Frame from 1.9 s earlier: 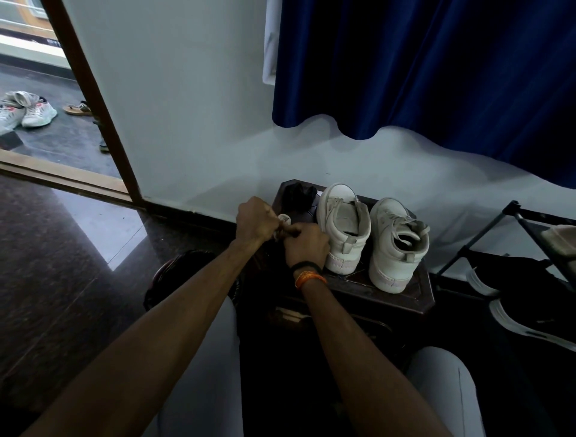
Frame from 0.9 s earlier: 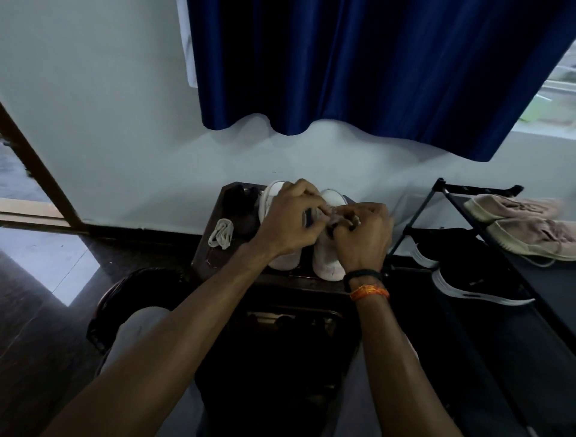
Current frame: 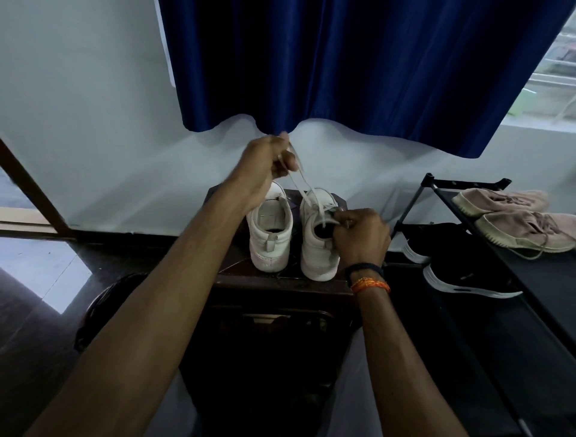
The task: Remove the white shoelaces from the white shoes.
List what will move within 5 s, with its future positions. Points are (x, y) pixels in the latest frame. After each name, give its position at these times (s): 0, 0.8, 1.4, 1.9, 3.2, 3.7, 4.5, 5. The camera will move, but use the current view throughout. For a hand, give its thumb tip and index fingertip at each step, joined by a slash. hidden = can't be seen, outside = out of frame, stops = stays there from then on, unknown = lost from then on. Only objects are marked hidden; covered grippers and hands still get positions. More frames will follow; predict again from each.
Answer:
long white shoelace: (305, 184) (301, 205) (310, 211) (318, 208) (313, 212) (323, 214) (324, 227) (332, 226)
left hand: (285, 141)/(291, 148) (292, 196)/(260, 180) (307, 217)/(300, 205) (308, 217)/(301, 206) (304, 216)/(299, 207) (309, 211)/(301, 208) (313, 213)/(301, 210) (301, 213)/(297, 202)
right hand: (342, 228)/(334, 212) (336, 217)/(327, 204) (323, 213)/(321, 209) (324, 213)/(317, 199) (321, 216)/(320, 214) (332, 207)/(325, 218) (328, 237)/(325, 238) (335, 226)/(336, 229)

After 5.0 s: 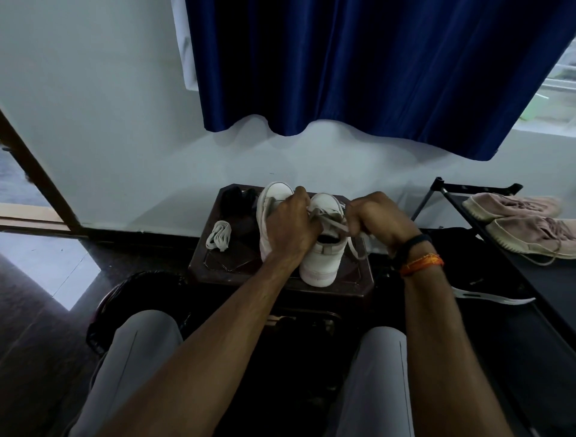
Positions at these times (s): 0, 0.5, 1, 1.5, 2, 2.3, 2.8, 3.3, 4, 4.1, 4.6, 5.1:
long white shoelace: (343, 227) (329, 238) (335, 239) (345, 246) (342, 247) (345, 246) (339, 222) (343, 208) (362, 230) (358, 233) (362, 244) (344, 248)
left hand: (312, 214)/(308, 203) (316, 214)/(310, 203) (323, 216)/(311, 203) (315, 219)/(317, 206) (327, 222)/(333, 215) (337, 228)/(337, 224) (337, 196)/(329, 205) (340, 188)/(348, 184) (330, 206)/(336, 197) (329, 211)/(339, 203) (329, 221)/(334, 217) (330, 212)/(333, 213)
right hand: (347, 227)/(349, 230) (321, 210)/(322, 216) (335, 216)/(331, 224) (344, 225)/(348, 230) (339, 222)/(340, 218) (341, 215)/(343, 211) (335, 228)/(338, 214) (351, 200)/(353, 209) (413, 202)/(402, 204) (412, 215)/(402, 215) (395, 228)/(397, 233) (345, 217)/(349, 222)

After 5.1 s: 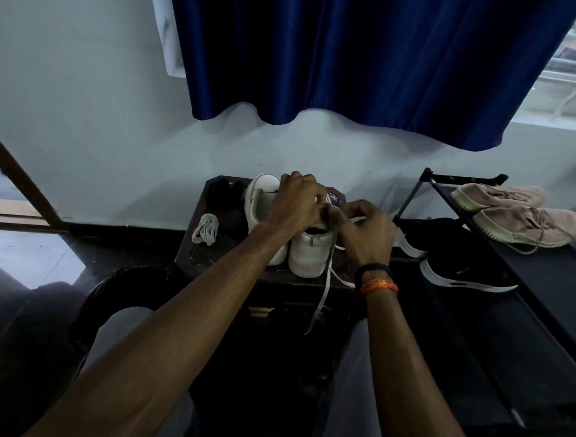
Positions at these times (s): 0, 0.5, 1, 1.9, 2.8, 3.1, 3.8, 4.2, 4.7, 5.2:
long white shoelace: (334, 241) (319, 197) (327, 206) (329, 210) (314, 198) (310, 207) (318, 202) (316, 202) (313, 200) (309, 205)
left hand: (320, 205)/(323, 205) (291, 182)/(297, 180) (321, 207)/(325, 205) (322, 202)/(322, 204) (297, 198)/(294, 181) (307, 212)/(299, 207) (303, 207)/(296, 213) (301, 209)/(294, 213) (306, 202)/(295, 212) (301, 207)/(294, 214)
right hand: (335, 209)/(339, 214) (334, 204)/(341, 207) (329, 205)/(337, 213) (334, 206)/(339, 218) (326, 212)/(322, 194) (322, 208)/(316, 202) (319, 204)/(313, 197) (329, 201)/(318, 197) (326, 190)/(316, 191) (315, 206)/(311, 211)

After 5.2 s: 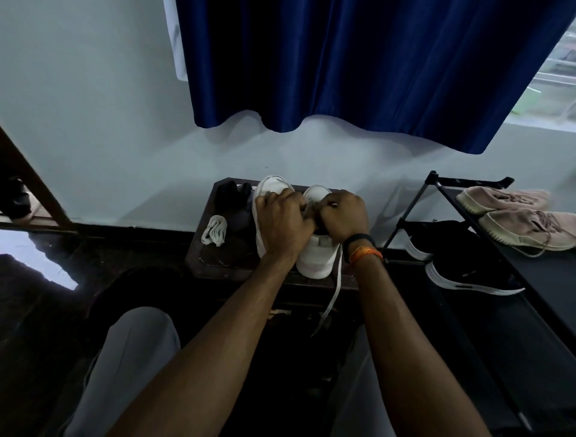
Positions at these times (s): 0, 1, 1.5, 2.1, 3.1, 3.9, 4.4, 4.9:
long white shoelace: (316, 207) (318, 209) (348, 224) (348, 234) (337, 206) (330, 197) (316, 187) (332, 200)
left hand: (309, 209)/(302, 215) (309, 206)/(301, 215) (307, 208)/(299, 209) (326, 210)/(334, 206) (324, 205)/(335, 203) (322, 202)/(332, 193) (293, 171)/(293, 172) (332, 207)/(334, 197)
right hand: (322, 208)/(318, 213) (322, 209)/(316, 211) (393, 201)/(394, 200) (362, 209)/(363, 203) (340, 211)/(342, 213) (341, 209)/(342, 208) (342, 206)/(342, 201) (341, 208)/(342, 200)

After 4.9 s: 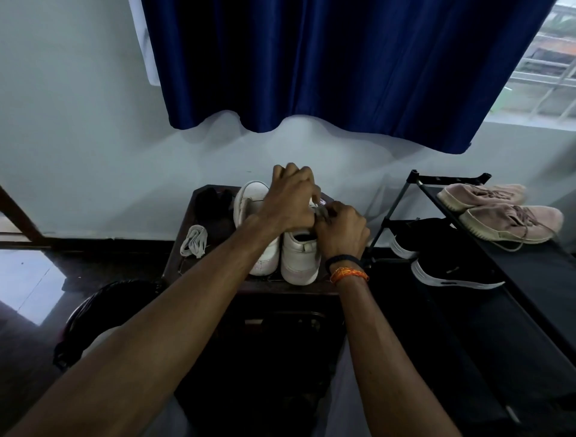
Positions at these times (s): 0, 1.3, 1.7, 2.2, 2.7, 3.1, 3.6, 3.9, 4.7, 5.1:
long white shoelace: (314, 205) (316, 205) (313, 205) (299, 204) (288, 198) (294, 209) stops
left hand: (314, 212)/(316, 201) (311, 211)/(316, 204) (306, 212)/(306, 207) (280, 183)/(281, 184) (278, 196)/(271, 183) (293, 216)/(283, 220) (291, 215)/(281, 224) (290, 215)/(280, 224) (291, 212)/(280, 219) (289, 216)/(279, 217)
right hand: (324, 213)/(324, 204) (322, 215)/(319, 208) (322, 218)/(317, 210) (325, 213)/(319, 200) (307, 215)/(299, 206) (307, 209)/(303, 209) (305, 213)/(298, 206) (306, 206)/(297, 209) (303, 211)/(299, 209) (306, 206)/(300, 203)

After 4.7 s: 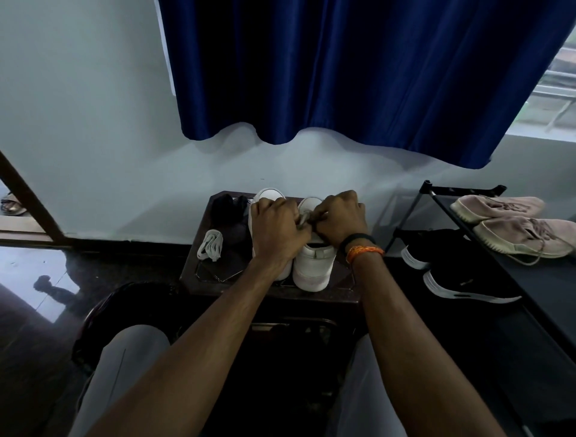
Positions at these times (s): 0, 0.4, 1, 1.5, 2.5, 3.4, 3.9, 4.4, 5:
long white shoelace: (308, 216) (307, 216) (315, 215) (322, 211) (312, 214) (314, 214) (311, 213) (339, 210) (326, 211)
left hand: (305, 219)/(294, 225) (303, 223)/(293, 223) (302, 223)/(294, 224) (304, 223)/(293, 222) (301, 217)/(292, 223) (301, 219)/(292, 224) (305, 213)/(293, 224) (304, 214)/(292, 223) (317, 215)/(326, 214)
right hand: (316, 218)/(312, 217) (319, 213)/(313, 210) (310, 219)/(308, 215) (337, 212)/(334, 214) (314, 216)/(309, 218) (310, 220)/(307, 213) (310, 213)/(315, 215) (357, 207)/(354, 208) (328, 213)/(333, 215)

